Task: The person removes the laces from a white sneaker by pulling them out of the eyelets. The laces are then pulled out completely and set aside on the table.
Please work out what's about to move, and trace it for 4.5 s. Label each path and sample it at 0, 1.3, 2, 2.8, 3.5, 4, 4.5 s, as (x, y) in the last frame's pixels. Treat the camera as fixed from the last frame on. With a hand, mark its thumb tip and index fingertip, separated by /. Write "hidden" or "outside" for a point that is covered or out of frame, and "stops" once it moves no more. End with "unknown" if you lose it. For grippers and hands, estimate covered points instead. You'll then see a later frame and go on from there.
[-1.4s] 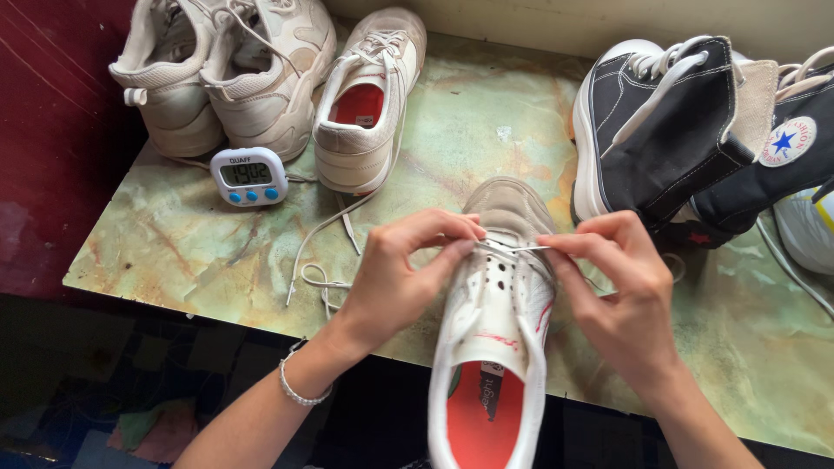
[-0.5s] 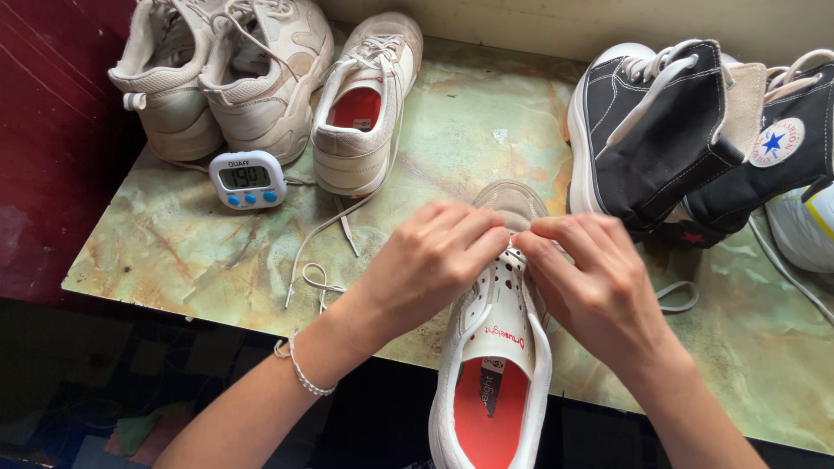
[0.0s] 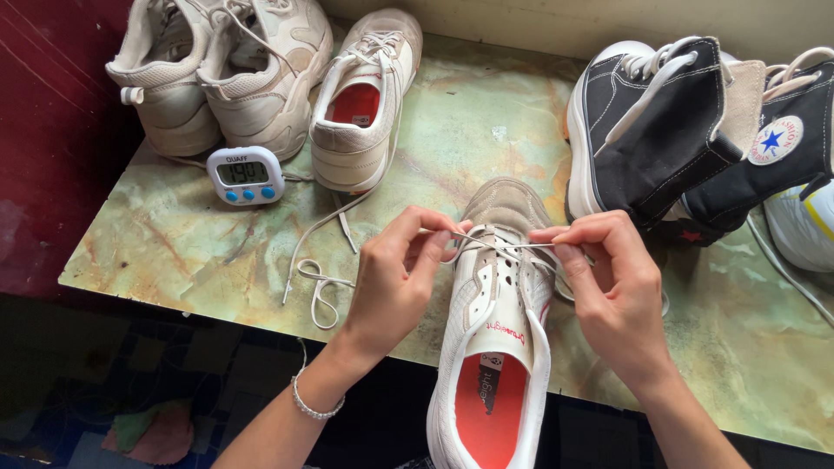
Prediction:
white shoelace: (503, 244) (495, 242) (488, 244) (490, 248) (493, 246) (489, 243) (481, 241)
left hand: (448, 232)/(454, 231) (457, 241)/(455, 235) (348, 222)/(344, 214) (476, 248)/(482, 229) (438, 237)/(440, 227) (362, 213)/(371, 207) (477, 248)/(477, 228)
right hand: (563, 245)/(561, 244) (527, 252)/(538, 244) (650, 288)/(658, 286) (496, 255)/(506, 238) (573, 256)/(575, 260) (644, 299)/(654, 301) (489, 248)/(492, 239)

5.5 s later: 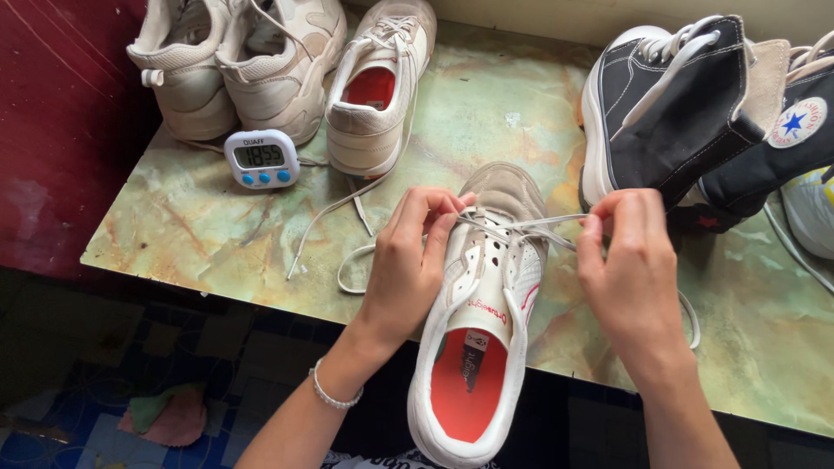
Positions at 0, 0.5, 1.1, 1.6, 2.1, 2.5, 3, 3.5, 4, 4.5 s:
left hand: (452, 214)/(451, 211) (480, 246)/(478, 228) (499, 230)/(498, 226) (481, 239)/(495, 214) (489, 220)/(486, 215) (389, 188)/(386, 181) (465, 231)/(462, 208) (501, 262)/(502, 250) (503, 258)/(505, 242) (505, 245)/(500, 234)
right hand: (591, 217)/(601, 211) (533, 251)/(523, 223) (537, 256)/(534, 239) (554, 270)/(535, 235) (514, 264)/(518, 255) (539, 256)/(542, 251) (546, 248)/(545, 219) (545, 239)/(551, 224) (545, 239)/(547, 228) (536, 246)/(535, 234)

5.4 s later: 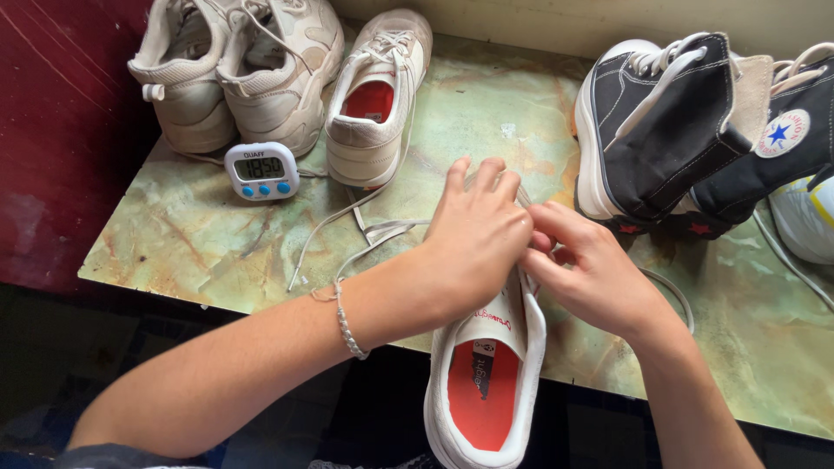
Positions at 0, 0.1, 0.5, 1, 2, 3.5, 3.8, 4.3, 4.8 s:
white sneaker with red insole: (489, 314) (488, 313) (489, 311) (486, 312) (486, 313) (469, 323) (478, 320) (491, 323) (484, 321)
white shoelace: (524, 234) (523, 235) (477, 220) (472, 220) (475, 219) (482, 231) (523, 241) (534, 240) (522, 238)
left hand: (490, 257)/(507, 230) (489, 259)/(506, 228) (432, 204)/(421, 196) (457, 227)/(457, 201) (483, 266)/(453, 208) (434, 263)/(453, 236) (435, 268)/(455, 234) (488, 271)/(485, 222) (543, 361)/(496, 283)
right hand: (521, 253)/(524, 244) (526, 249)/(531, 245) (513, 256)/(518, 251) (485, 237)/(486, 224) (482, 235)/(484, 224) (514, 266)/(510, 250) (584, 238)/(584, 231) (558, 253)/(563, 228) (536, 244)/(546, 239)

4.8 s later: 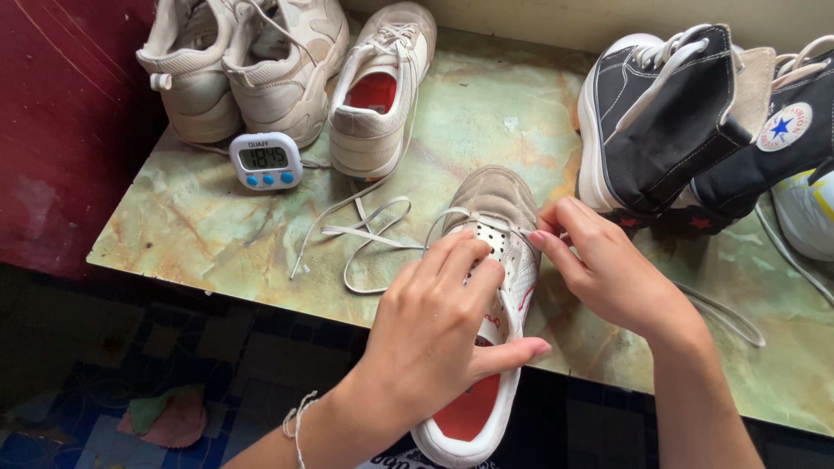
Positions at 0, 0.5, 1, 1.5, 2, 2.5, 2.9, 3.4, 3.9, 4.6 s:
white shoelace: (521, 232) (528, 234) (519, 228) (523, 228) (543, 216) (529, 219) (533, 204) (511, 217) (516, 212) (561, 226)
left hand: (540, 351)/(493, 274) (519, 334)/(485, 278) (519, 368)/(526, 282) (521, 376)/(503, 296) (525, 379)/(504, 301) (521, 372)/(499, 297) (523, 376)/(502, 296) (524, 377)/(500, 297) (522, 374)/(499, 295) (520, 369)/(498, 295)
right hand: (535, 238)/(545, 232) (598, 248)/(595, 249) (526, 233)/(550, 226) (579, 226)/(565, 235) (593, 229)/(625, 202) (615, 188)/(593, 213) (530, 263)/(575, 164) (508, 222)/(512, 212) (510, 230)/(507, 219) (687, 238)/(679, 242)

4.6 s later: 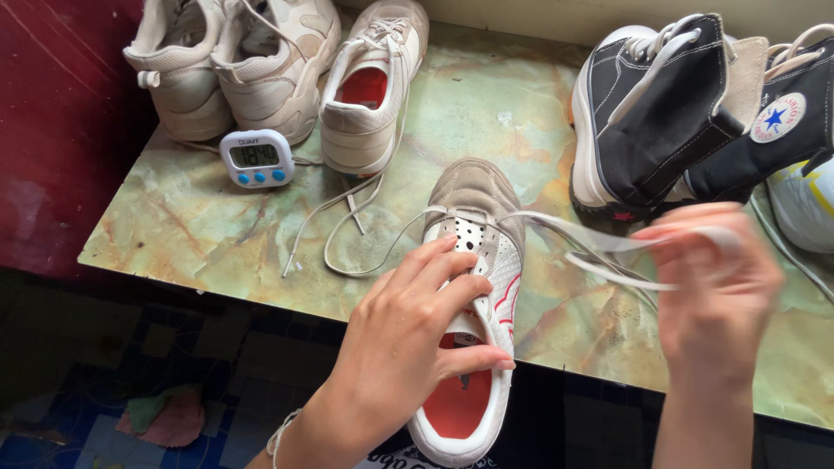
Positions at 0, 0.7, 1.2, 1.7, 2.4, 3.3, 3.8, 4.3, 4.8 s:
white sneaker with red insole: (467, 307) (468, 308) (468, 311) (464, 313) (465, 313) (462, 311) (463, 313) (460, 307) (420, 301)
white shoelace: (547, 220) (514, 218) (556, 202) (513, 218) (554, 230) (562, 216) (525, 240) (591, 290) (554, 285)
left hand: (505, 362)/(484, 289) (501, 364)/(487, 287) (501, 363)/(484, 289) (502, 366)/(484, 292) (503, 367)/(480, 296) (503, 373)/(480, 292) (458, 274)/(459, 220) (466, 253)/(437, 188) (407, 233)/(431, 197)
right hand: (671, 231)/(664, 235) (512, 222)/(522, 215) (592, 193)/(605, 181) (514, 227)/(506, 211) (598, 260)/(602, 201) (604, 207)/(606, 204) (515, 245)/(505, 208) (473, 216)/(450, 186) (461, 213)/(462, 194)

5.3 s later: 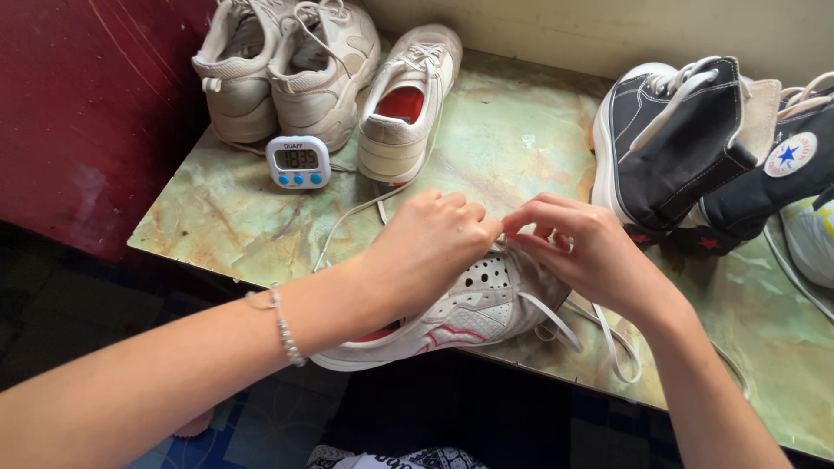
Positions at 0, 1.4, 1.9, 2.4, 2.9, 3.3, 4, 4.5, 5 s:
white sneaker with red insole: (450, 289) (443, 285) (436, 284) (432, 284) (435, 285) (432, 283) (431, 285) (433, 285) (464, 321)
white shoelace: (573, 313) (556, 301) (549, 301) (549, 288) (557, 280) (560, 283) (591, 268) (590, 275) (621, 281)
left hand: (467, 244)/(476, 234) (476, 224)/(470, 217) (476, 222)/(482, 217) (481, 275)/(475, 246) (501, 294)/(489, 257) (501, 290)/(486, 257) (503, 278)/(497, 258) (510, 290)/(500, 254) (500, 304)/(517, 262)
right hand: (510, 243)/(503, 226) (518, 240)/(519, 206) (497, 251)/(508, 242) (520, 282)/(531, 259) (532, 282)/(532, 267) (559, 299)/(563, 288) (525, 268)/(528, 256) (533, 274)/(534, 265) (519, 245)/(517, 234)

